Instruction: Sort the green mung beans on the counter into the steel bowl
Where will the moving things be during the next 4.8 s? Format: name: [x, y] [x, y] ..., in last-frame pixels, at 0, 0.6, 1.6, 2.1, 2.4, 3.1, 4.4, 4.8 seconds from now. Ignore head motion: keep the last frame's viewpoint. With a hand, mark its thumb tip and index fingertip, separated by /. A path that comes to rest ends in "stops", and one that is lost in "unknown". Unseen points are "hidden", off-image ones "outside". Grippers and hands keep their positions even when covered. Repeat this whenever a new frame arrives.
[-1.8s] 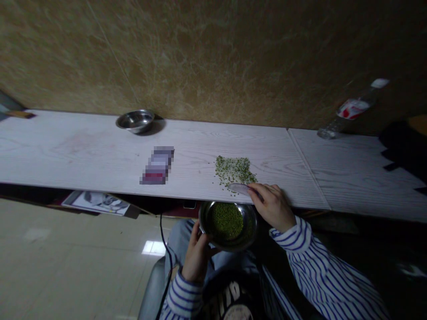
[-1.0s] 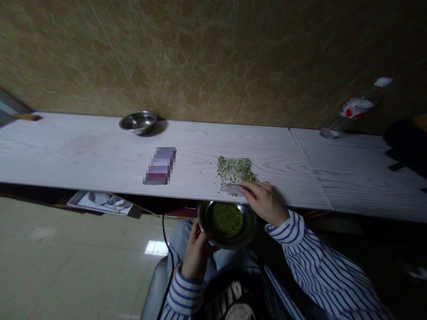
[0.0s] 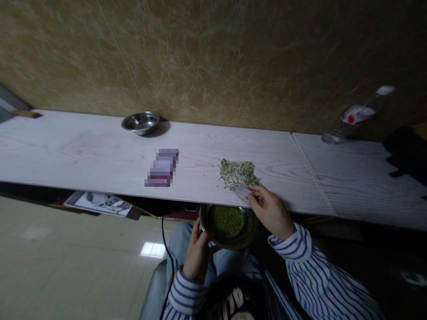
steel bowl with mung beans: [228, 227] [226, 226] [226, 225] [224, 225] [222, 224] [219, 220] stops
clear plastic protractor: [243, 193] [238, 189] [238, 195] [236, 189] [233, 183] [229, 155] [206, 163] [204, 175]
left hand: [211, 230]/[204, 214] [209, 230]/[203, 214] [209, 229]/[203, 213] [208, 228]/[202, 213] [205, 226]/[199, 212] [201, 223]/[196, 209] stops
right hand: [250, 196]/[247, 189] [246, 193]/[243, 187] [247, 199]/[245, 192] [244, 192]/[242, 186] [241, 187]/[239, 183] [231, 157]/[231, 145] [209, 159]/[203, 158] [208, 171]/[202, 171]

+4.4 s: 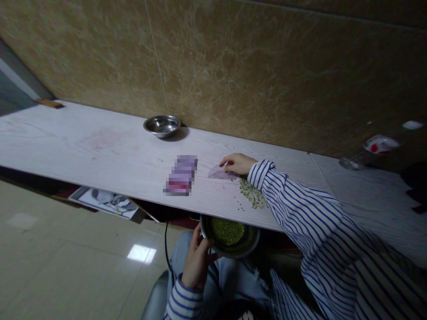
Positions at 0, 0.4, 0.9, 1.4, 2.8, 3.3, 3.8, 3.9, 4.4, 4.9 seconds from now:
clear plastic protractor: [221, 173] [220, 186] [226, 181] [224, 186] [245, 186] [243, 189] stops
right hand: [225, 169]/[219, 168] [224, 183]/[217, 182] [230, 177]/[224, 175] [230, 182]/[223, 179] [249, 186]/[242, 180] [249, 191]/[242, 186] stops

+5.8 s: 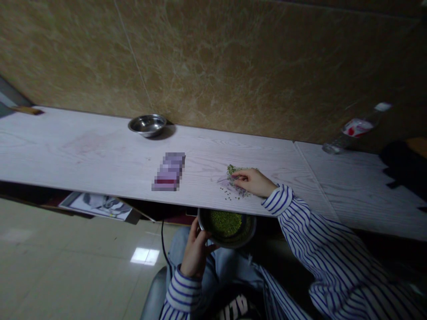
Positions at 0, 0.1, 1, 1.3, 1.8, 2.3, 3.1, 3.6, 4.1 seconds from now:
steel bowl with mung beans: [227, 228] [227, 228] [227, 227] [227, 228] [217, 234] [224, 241] [229, 240] [232, 232] [232, 232]
clear plastic protractor: [230, 182] [229, 183] [224, 190] [222, 200] [230, 191] [249, 183] [265, 175] [265, 175] [270, 176]
left hand: [209, 230]/[204, 214] [210, 230]/[204, 214] [209, 229]/[204, 213] [210, 229]/[204, 214] [201, 243]/[195, 227] [204, 248]/[202, 233] [211, 252]/[205, 233] [216, 244]/[209, 230] [214, 241]/[209, 227]
right hand: [234, 183]/[230, 179] [234, 183]/[229, 179] [230, 187]/[224, 183] [228, 196]/[221, 191] [236, 189]/[230, 182] [250, 182]/[245, 174] [272, 177]/[268, 170] [273, 177]/[268, 169] [278, 177]/[275, 170]

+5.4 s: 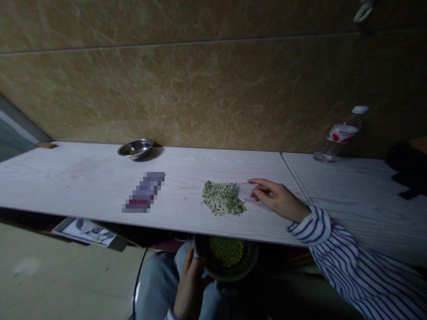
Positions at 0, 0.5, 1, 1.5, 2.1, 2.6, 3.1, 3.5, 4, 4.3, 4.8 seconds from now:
steel bowl with mung beans: [226, 257] [228, 261] [231, 264] [233, 265] stops
clear plastic protractor: [247, 191] [236, 196] [228, 216] [226, 201] [226, 192] [235, 179] [233, 184] [235, 191] [249, 188] [249, 190] [256, 190]
left hand: [204, 254]/[200, 239] [202, 256]/[200, 240] [205, 259]/[199, 241] [207, 261]/[202, 242] [213, 259]/[209, 241] [212, 264]/[207, 245] [210, 264]/[205, 244] stops
right hand: [253, 191]/[246, 182] [246, 195]/[238, 187] [238, 213]/[229, 208] [233, 200]/[226, 194] [232, 191]/[226, 186] [242, 178]/[238, 173] [240, 185]/[236, 180] [239, 193]/[235, 188] [252, 187]/[251, 182] [251, 191]/[250, 186] [257, 191]/[262, 185]

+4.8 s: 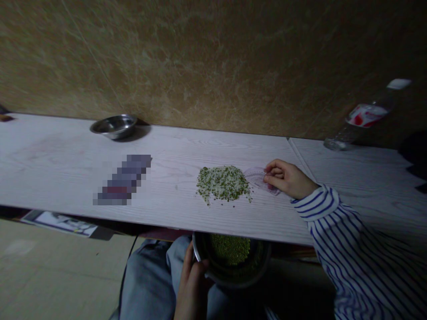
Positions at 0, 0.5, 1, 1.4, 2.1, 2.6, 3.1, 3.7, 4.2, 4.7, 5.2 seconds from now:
clear plastic protractor: [260, 180] [258, 188] [250, 197] [255, 196] [254, 200] [258, 205] [261, 206] [257, 209] [254, 204] [250, 200] [253, 196]
right hand: [261, 181]/[267, 174] [259, 189]/[264, 183] [255, 199]/[257, 191] [259, 197]/[261, 190] [257, 202]/[259, 195] [262, 205]/[262, 197] [265, 206]/[266, 200] [262, 208]/[260, 202] [258, 203]/[256, 198] [255, 201]/[254, 194] [255, 197]/[254, 190]

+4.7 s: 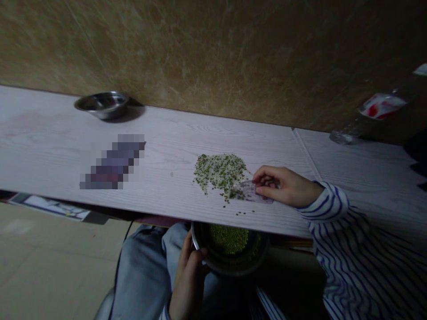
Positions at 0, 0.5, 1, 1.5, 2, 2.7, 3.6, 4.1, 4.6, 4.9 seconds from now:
clear plastic protractor: [250, 190] [252, 186] [252, 188] [254, 188] [253, 190] [262, 193] [261, 195] [268, 200] [265, 204] [265, 207]
right hand: [254, 192]/[254, 185] [255, 187]/[254, 180] [256, 188]/[255, 181] [256, 187]/[256, 180] [256, 190]/[255, 184] [263, 192]/[262, 186] [265, 194]/[263, 187] [271, 200]/[273, 192] [269, 203]/[270, 195] [269, 206]/[269, 199]

